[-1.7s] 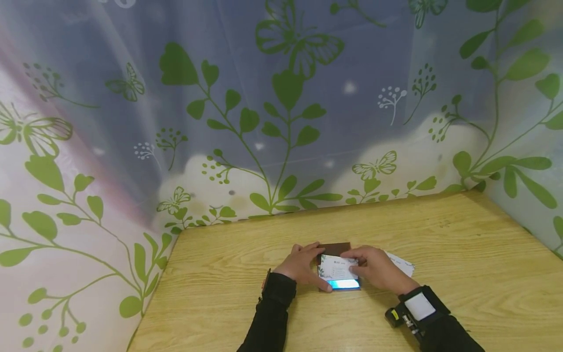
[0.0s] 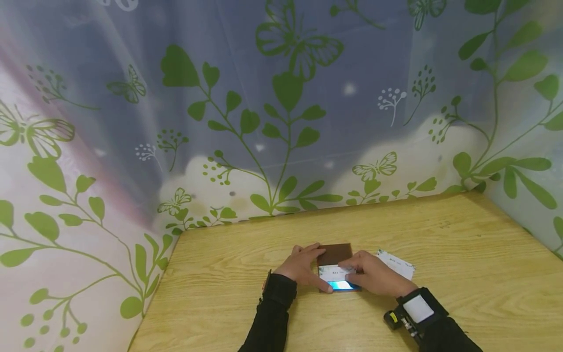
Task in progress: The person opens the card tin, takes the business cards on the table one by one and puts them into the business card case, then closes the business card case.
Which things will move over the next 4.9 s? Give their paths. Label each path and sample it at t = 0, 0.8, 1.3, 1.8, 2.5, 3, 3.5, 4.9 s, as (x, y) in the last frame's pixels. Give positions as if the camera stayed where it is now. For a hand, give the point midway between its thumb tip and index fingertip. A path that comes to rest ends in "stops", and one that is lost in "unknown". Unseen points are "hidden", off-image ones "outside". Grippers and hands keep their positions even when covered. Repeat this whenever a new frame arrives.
white floral business card: (396, 264) (377, 259) (381, 259) (380, 249) (371, 241) (352, 242) (343, 254) (339, 268)
right hand: (340, 262) (375, 253) (375, 250) (375, 245) (368, 235) (356, 238) (348, 249) (343, 261)

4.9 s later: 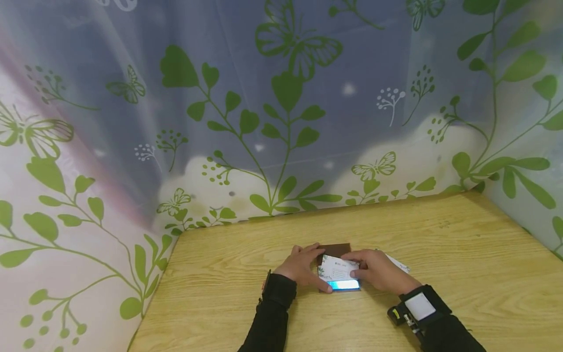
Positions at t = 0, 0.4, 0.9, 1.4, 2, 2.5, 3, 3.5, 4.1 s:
white floral business card: (398, 264) (398, 264) (398, 264) (398, 264) (398, 264) (372, 259) (376, 257) (372, 251) (361, 241)
right hand: (343, 261) (342, 264) (341, 263) (342, 265) (342, 263) (370, 250) (371, 252) (367, 249) (362, 241)

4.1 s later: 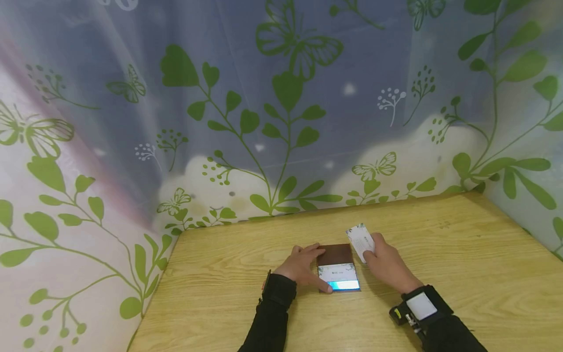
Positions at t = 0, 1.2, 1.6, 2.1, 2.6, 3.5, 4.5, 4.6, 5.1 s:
white floral business card: (362, 242) (340, 264) (340, 266) (340, 267) (340, 264) (338, 270) stops
right hand: (362, 241) (346, 258) stops

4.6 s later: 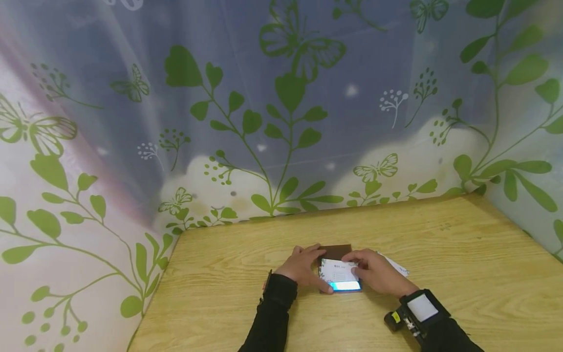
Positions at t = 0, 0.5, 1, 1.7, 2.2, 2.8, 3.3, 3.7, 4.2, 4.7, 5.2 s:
small stack of white business cards: (397, 266) (397, 266) (397, 266) (397, 266) (397, 266) (376, 262) (365, 252) (359, 241) (344, 256) (342, 266) (340, 270)
right hand: (344, 260) (344, 260) (341, 264) (341, 266) (355, 252) (374, 262) (368, 246) (361, 240) (349, 252) (347, 260) (343, 263)

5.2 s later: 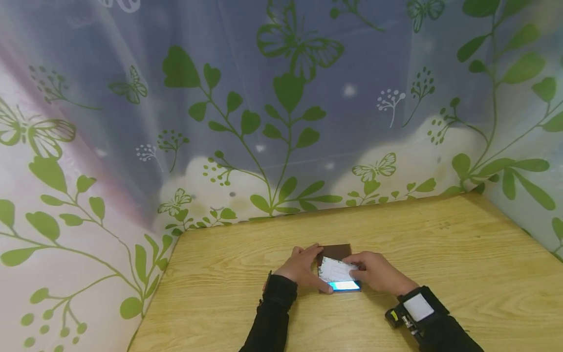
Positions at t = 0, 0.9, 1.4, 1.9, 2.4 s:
right hand: (343, 263) (341, 260) (340, 263) (340, 266) (345, 245)

